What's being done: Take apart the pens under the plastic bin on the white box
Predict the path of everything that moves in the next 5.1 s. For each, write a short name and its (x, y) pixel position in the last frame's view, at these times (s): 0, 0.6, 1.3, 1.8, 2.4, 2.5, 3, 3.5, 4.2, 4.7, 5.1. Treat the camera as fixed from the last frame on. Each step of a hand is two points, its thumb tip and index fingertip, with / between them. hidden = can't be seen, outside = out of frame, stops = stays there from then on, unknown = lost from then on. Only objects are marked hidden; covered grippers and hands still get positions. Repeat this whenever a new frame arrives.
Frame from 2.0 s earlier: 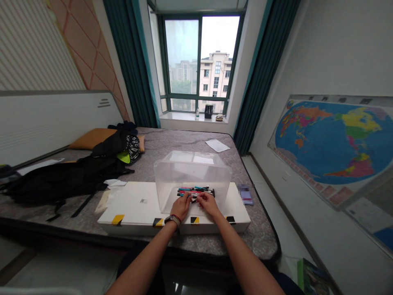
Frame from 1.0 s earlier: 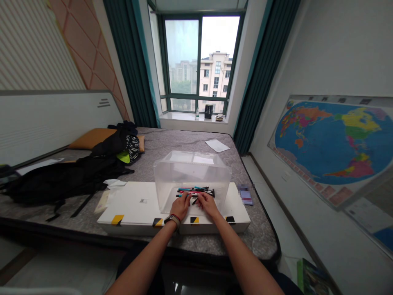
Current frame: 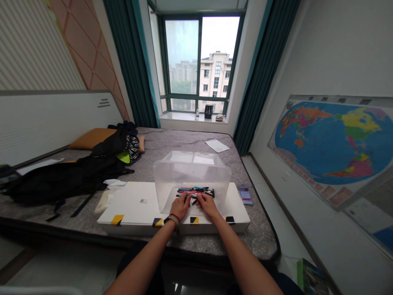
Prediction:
teal pen with black tip: (187, 196) (185, 196) (180, 194) (179, 194) (178, 194) (178, 195) (180, 194) (185, 196) (184, 196) (180, 194) (181, 194)
left hand: (191, 195)/(191, 198) (192, 197)/(189, 197) (188, 193)/(185, 195) (187, 193)/(184, 195) (186, 192)/(183, 194) (186, 192)/(183, 194) (187, 193)/(185, 195) (192, 197)/(190, 198) (192, 196)/(189, 196) stops
right hand: (198, 196)/(197, 200) (198, 197)/(199, 196) (202, 194)/(203, 193) (201, 194)/(204, 193) (203, 193)/(206, 193) (203, 193)/(205, 193) (202, 194)/(204, 189) (200, 195)/(200, 195) (199, 196)/(197, 192) (200, 195)/(203, 184) (200, 197)/(202, 185)

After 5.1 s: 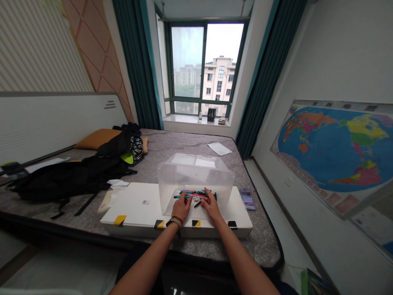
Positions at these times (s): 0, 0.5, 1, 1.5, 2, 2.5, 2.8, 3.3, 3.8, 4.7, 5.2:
teal pen with black tip: (184, 197) (184, 197) (187, 194) (191, 197) (193, 199) (195, 202) (195, 202) (195, 205) (192, 206) (193, 200) (189, 202)
short black pen cap: (197, 205) (197, 205) (197, 205) (197, 205) (197, 205) (197, 205) (197, 205) (204, 209) (212, 212) stops
left hand: (191, 197)/(190, 198) (193, 198)/(191, 198) (188, 204)/(193, 201) (189, 206)/(195, 205) (188, 206)/(195, 204) (183, 202)/(190, 196) (181, 194)/(183, 192) (190, 206)/(190, 209) (195, 212)/(196, 210) (187, 200)/(187, 199) (184, 198)/(181, 199)
right hand: (202, 200)/(205, 188) (203, 200)/(202, 193) (202, 199)/(201, 201) (201, 200)/(201, 194) (200, 201)/(198, 200) (201, 199)/(200, 201) (202, 199)/(200, 204) (201, 210)/(199, 211) (211, 237)/(209, 239) (201, 205)/(197, 203) (200, 205)/(196, 203)

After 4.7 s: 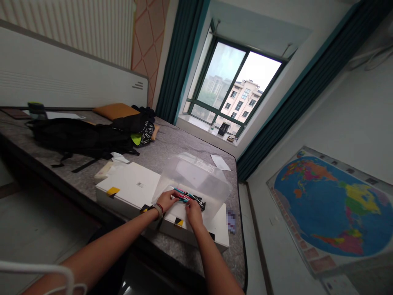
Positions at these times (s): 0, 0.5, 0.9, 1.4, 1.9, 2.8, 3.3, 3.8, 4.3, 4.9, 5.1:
right hand: (189, 207)/(186, 205) (188, 207)/(185, 204) (189, 202)/(188, 200) (184, 204)/(183, 204) (180, 205)/(180, 205) (182, 197)/(179, 195) (194, 191)/(193, 186) (186, 197)/(185, 197) (186, 187)/(185, 187) (186, 189)/(186, 189) (184, 190)/(184, 190)

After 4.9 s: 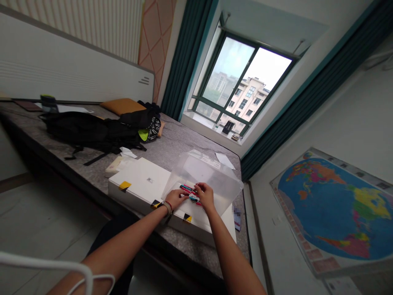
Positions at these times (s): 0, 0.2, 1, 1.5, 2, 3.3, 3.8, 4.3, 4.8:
right hand: (197, 186)/(196, 186) (195, 187)/(194, 187) (196, 189)/(196, 185) (196, 203)/(195, 202) (194, 201)/(191, 199) (190, 198)/(189, 196) (190, 199)/(190, 197) stops

